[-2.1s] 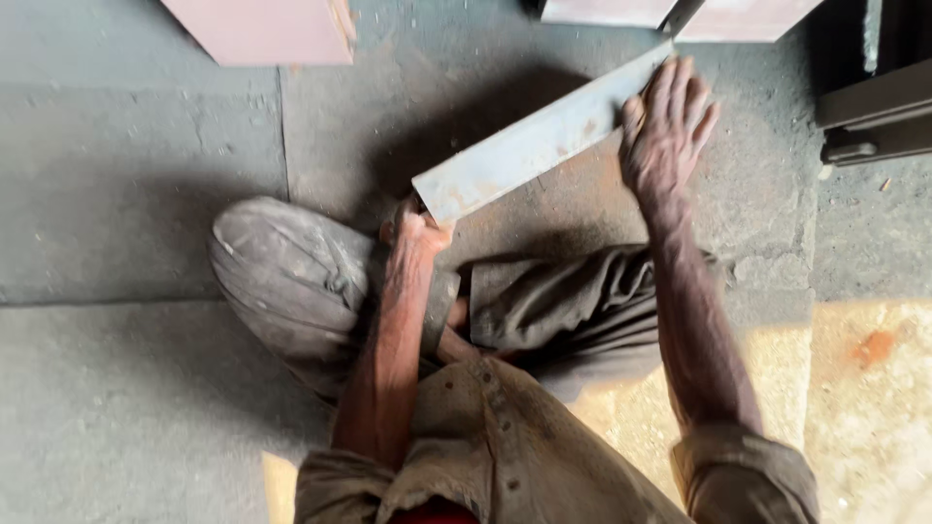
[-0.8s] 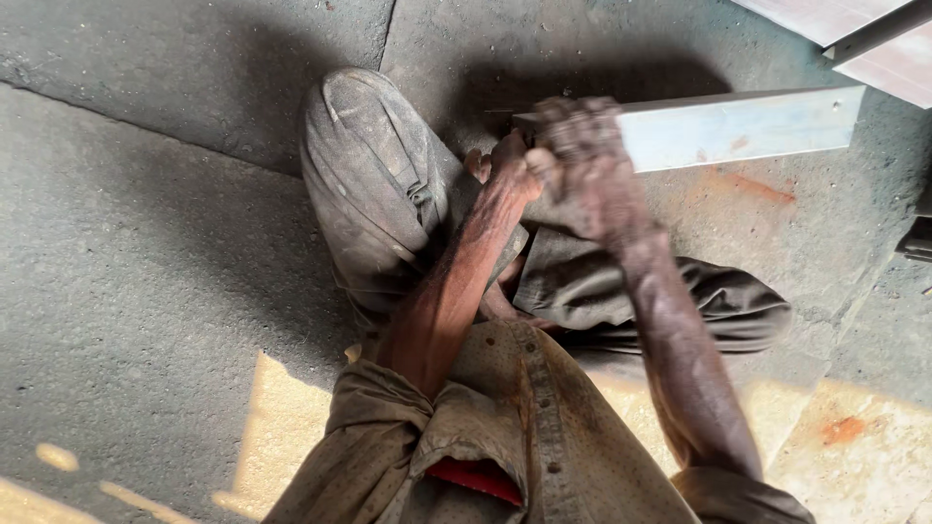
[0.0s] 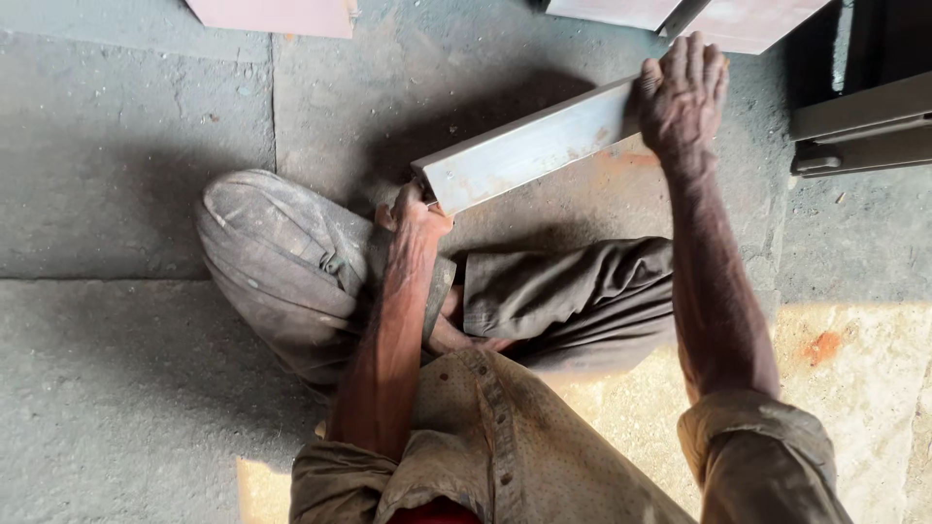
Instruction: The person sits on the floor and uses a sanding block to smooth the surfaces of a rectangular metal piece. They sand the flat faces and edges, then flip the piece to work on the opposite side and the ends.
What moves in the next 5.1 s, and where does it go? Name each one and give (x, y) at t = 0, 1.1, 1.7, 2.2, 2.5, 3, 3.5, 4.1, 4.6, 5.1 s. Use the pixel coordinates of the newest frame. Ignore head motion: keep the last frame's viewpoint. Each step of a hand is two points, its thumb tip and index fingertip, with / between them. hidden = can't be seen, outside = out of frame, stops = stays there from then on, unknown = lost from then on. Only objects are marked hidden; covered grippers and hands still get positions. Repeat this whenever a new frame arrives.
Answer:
rectangular metal piece with bolts: (561, 138) (563, 127) (568, 115) (570, 120) (541, 141) (551, 134) (568, 120) (553, 153) (477, 141) (454, 149)
folded brown sandpaper: (641, 99) (506, 128) (502, 120) (472, 144) (613, 106) (654, 77) (549, 108) (787, 108) (610, 219) (576, 164)
left hand: (422, 157)/(436, 157) (424, 154)/(435, 151) (433, 142)/(443, 150) (429, 148)/(438, 151) (422, 158)/(431, 161) (421, 170)/(433, 169) (436, 146)/(444, 149) (418, 143)/(432, 142) (364, 121)/(362, 108) (321, 153)/(339, 141)
right hand: (602, 93)/(633, 59) (472, 175)/(483, 118) (466, 170)/(472, 114) (480, 161)/(485, 107) (604, 84)/(640, 42) (625, 82)/(669, 44) (483, 154)/(494, 108) (787, 96)/(787, 81) (627, 231)/(641, 204) (570, 147)/(596, 133)

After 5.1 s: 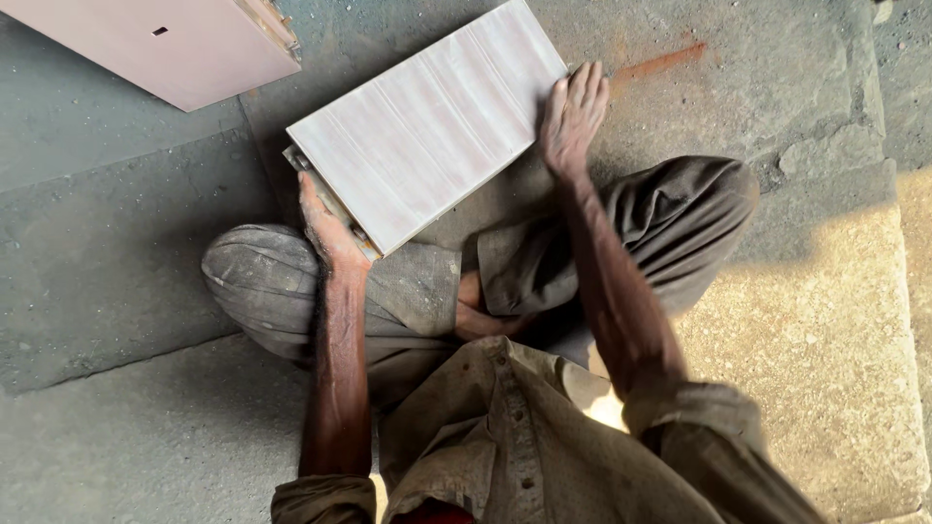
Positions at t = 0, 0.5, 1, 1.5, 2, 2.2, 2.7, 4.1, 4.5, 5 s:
rectangular metal piece with bolts: (430, 125) (429, 132) (446, 130) (472, 131) (473, 129) (451, 134) (433, 140) (471, 120) (469, 122) (439, 132)
folded brown sandpaper: (565, 90) (571, 82) (559, 104) (515, 123) (521, 125) (412, 218) (476, 163) (467, 163) (489, 146) (563, 108)
left hand: (298, 179)/(319, 159) (293, 191)/(307, 178) (304, 188)/(325, 169) (334, 176)/(358, 162) (332, 174)/(361, 161) (311, 184)/(343, 169) (293, 196)/(318, 175) (340, 169)/(368, 158) (340, 167)/(375, 155) (312, 185)/(333, 166)
right hand: (550, 74)/(579, 45) (558, 73)/(576, 42) (533, 109)/(558, 80) (475, 173)/(498, 120) (480, 181)/(503, 127) (434, 237)/(450, 181) (480, 171)/(516, 128) (450, 210)/(466, 166) (462, 199)/(482, 153) (552, 110)/(585, 69)

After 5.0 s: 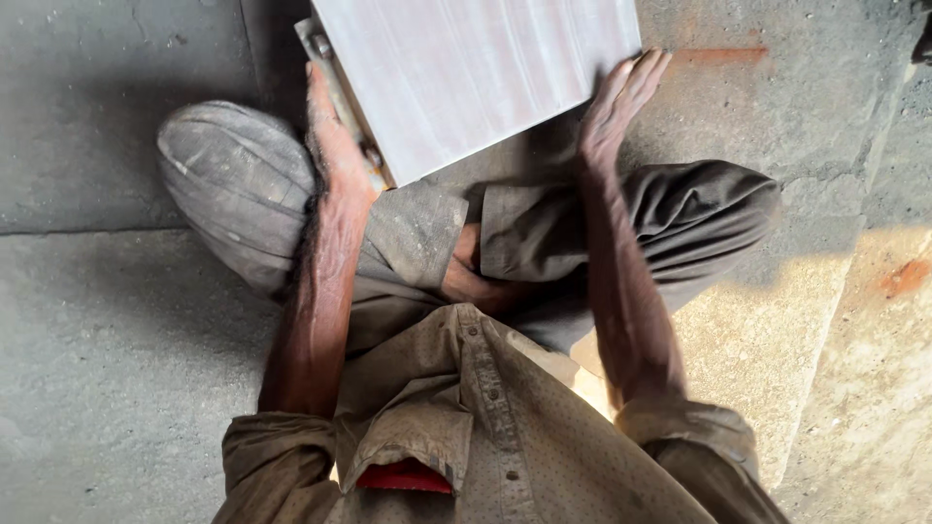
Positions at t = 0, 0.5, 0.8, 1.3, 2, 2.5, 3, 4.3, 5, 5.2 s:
rectangular metal piece with bolts: (473, 61) (505, 26) (514, 20) (504, 7) outside (553, 7) (521, 38) (739, 167) (758, 190) (765, 187)
folded brown sandpaper: (612, 79) (423, 172) (436, 126) (409, 130) hidden hidden (613, 212) (707, 286) (693, 307) (704, 309)
left hand: (311, 78)/(337, 63) (332, 70)/(368, 63) (358, 52)/(378, 41) (376, 28)/(405, 6) (395, 29)/(432, 4) (411, 44)/(441, 29) (375, 25)/(414, 35) (752, 137)/(718, 126) (794, 169)/(754, 142) (782, 165)/(752, 150)
right hand: (602, 77)/(648, 42) (431, 229)/(420, 149) (420, 194)/(409, 126) (400, 160)/(393, 87) (345, 38)/outside (356, 61)/outside (615, 243)/(630, 172) (682, 270)/(748, 262) (691, 296)/(737, 257) (709, 294)/(755, 250)

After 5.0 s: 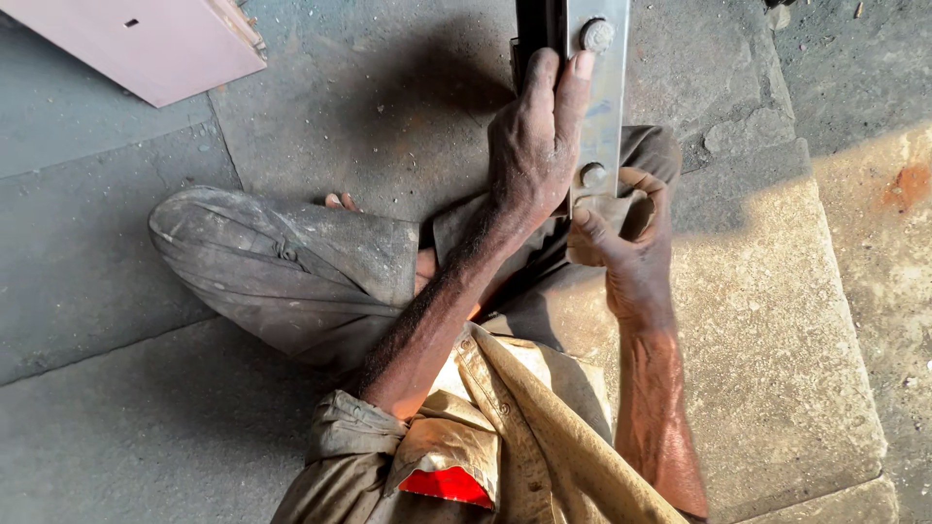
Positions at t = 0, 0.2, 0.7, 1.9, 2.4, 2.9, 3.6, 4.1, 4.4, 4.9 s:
rectangular metal piece with bolts: (590, 99) (601, 98) (600, 106) (589, 88) (580, 110) (574, 96) (563, 87) (549, 93) (554, 99) (542, 87)
folded brown sandpaper: (609, 226) (617, 223) (638, 146) (648, 101) (692, 41) (668, 31) (641, 6) (624, 34) (619, 40) (595, 167)
left hand: (595, 67)/(572, 67) (594, 71)/(581, 76) (598, 85)/(587, 100) (587, 74)/(585, 83) (572, 94)/(567, 104) (573, 99)/(573, 107) (557, 90)/(557, 105) (528, 81)/(523, 86) (538, 78)/(534, 90) (516, 59)/(531, 73)
right hand: (590, 210)/(633, 172) (601, 201)/(644, 160) (611, 147)/(648, 90) (582, 141)/outside (645, 89)/outside (632, 64)/outside (609, 54)/outside (566, 53)/outside (561, 62)/outside (557, 161)/(591, 89)

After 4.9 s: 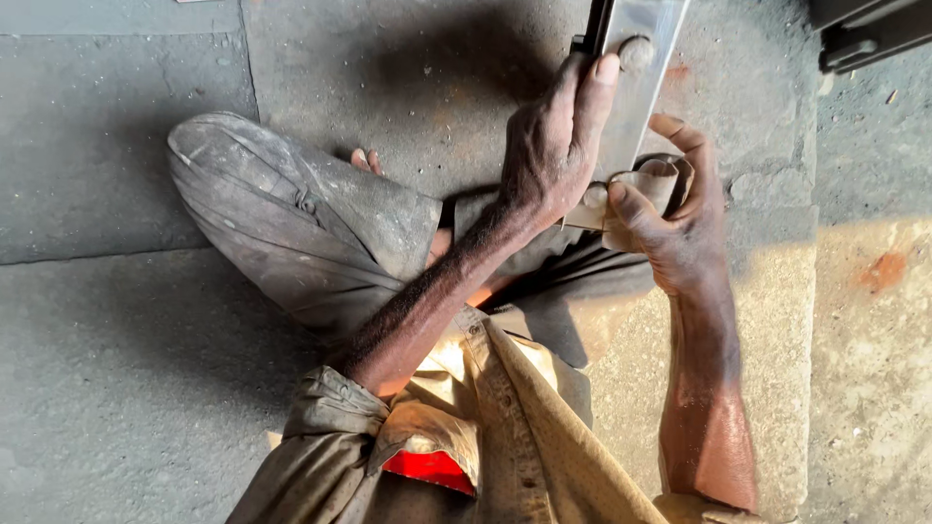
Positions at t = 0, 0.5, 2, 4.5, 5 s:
rectangular metal piece with bolts: (615, 109) (623, 117) (586, 126) (570, 49) (490, 48)
folded brown sandpaper: (641, 201) (689, 298) (570, 283) hidden (702, 434)
left hand: (601, 76)/(605, 90) (605, 74)/(610, 94) (534, 111)/(552, 92) (598, 105)/(547, 99) (537, 189)/(494, 182)
right hand: (611, 188)/(655, 121) (674, 311)/(705, 264) (588, 302)/(586, 278) unknown

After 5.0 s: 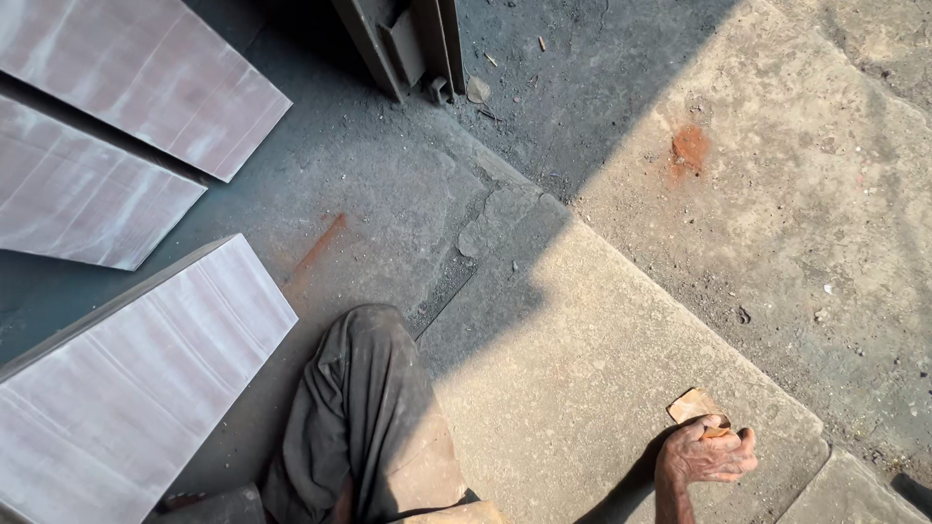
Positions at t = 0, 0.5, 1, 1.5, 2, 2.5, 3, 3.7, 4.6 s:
rectangular metal piece with bolts: (131, 386) (125, 394) (89, 398) (141, 359) (171, 420) (169, 429) (160, 431) (181, 414) (194, 404)
folded brown sandpaper: (699, 412) (702, 414) (709, 406) (475, 379) (217, 395) (237, 373) (276, 466) (281, 410) (240, 414)
left hand: (280, 421)/(276, 419) (261, 465)/(260, 460) outside (27, 385)/(104, 309) (85, 434)/(164, 385) (98, 442)/(171, 401) (75, 452)/(156, 391) (131, 434)/(188, 381) (159, 427)/(219, 376)
right hand: (723, 412)/(730, 428) (726, 410)/(735, 423) (742, 396)/(771, 409) (457, 364)/(466, 355) (176, 438)/(239, 358) (206, 402)/(250, 329) (242, 493)/(287, 412) (260, 429)/(280, 368) (196, 442)/(238, 369)

